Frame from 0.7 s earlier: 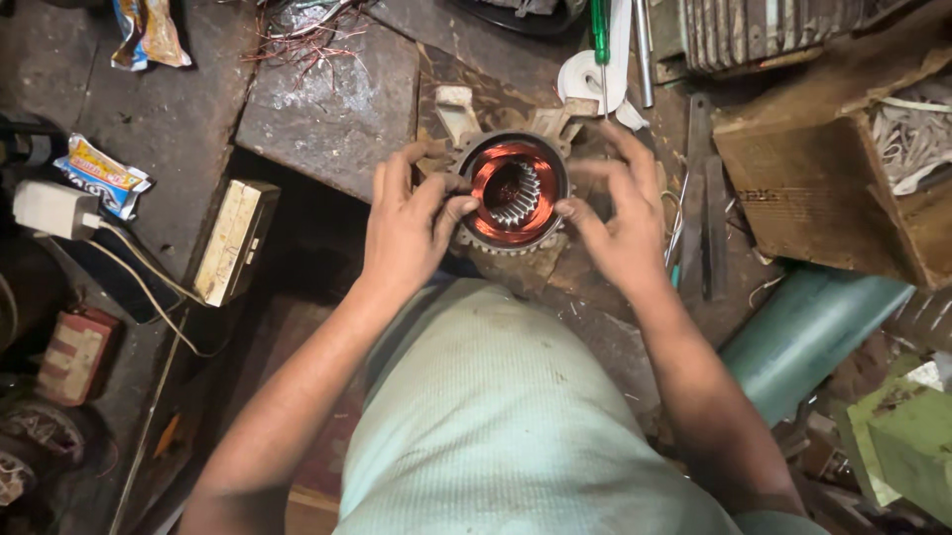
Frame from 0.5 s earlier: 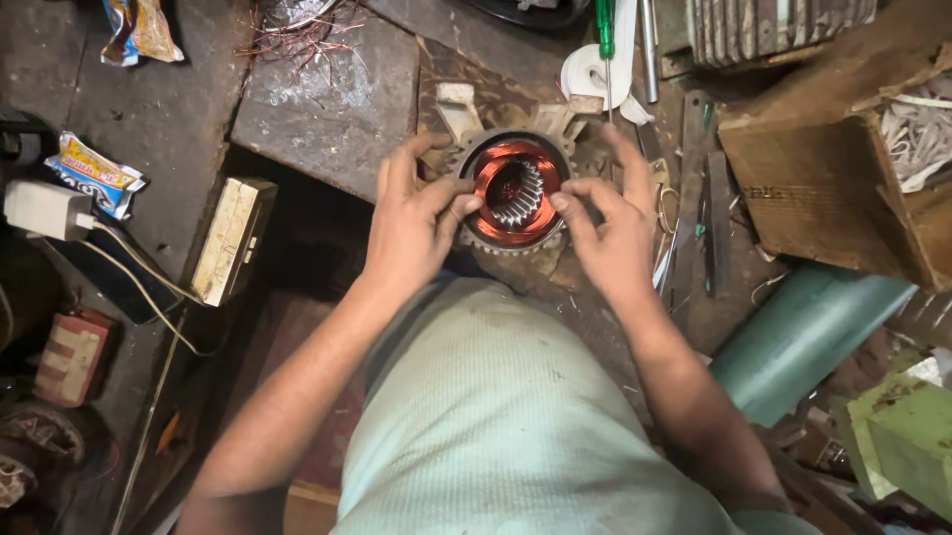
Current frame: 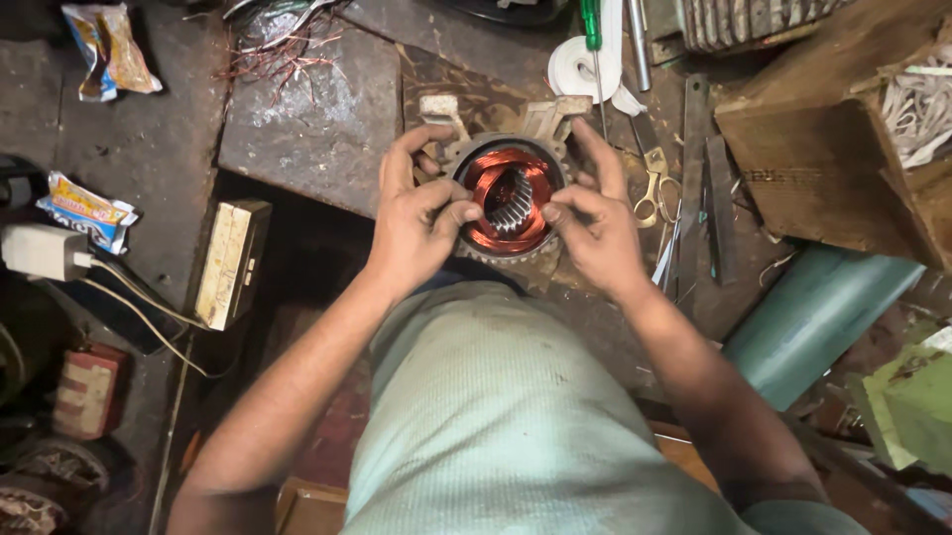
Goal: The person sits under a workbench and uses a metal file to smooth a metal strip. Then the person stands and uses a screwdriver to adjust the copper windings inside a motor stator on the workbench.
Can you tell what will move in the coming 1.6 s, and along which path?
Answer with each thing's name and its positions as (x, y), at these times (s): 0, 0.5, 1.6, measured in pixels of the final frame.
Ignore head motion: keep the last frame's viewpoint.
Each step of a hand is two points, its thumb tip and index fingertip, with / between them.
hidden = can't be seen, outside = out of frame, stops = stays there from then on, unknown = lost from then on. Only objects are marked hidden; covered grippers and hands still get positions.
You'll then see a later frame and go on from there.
green cylindrical roll: (815, 321) (815, 321) outside
left hand: (476, 213)/(464, 204) (465, 217)/(461, 202) (470, 253)/(459, 210)
right hand: (538, 212)/(546, 205) (534, 227)/(546, 203) (864, 418)/outside

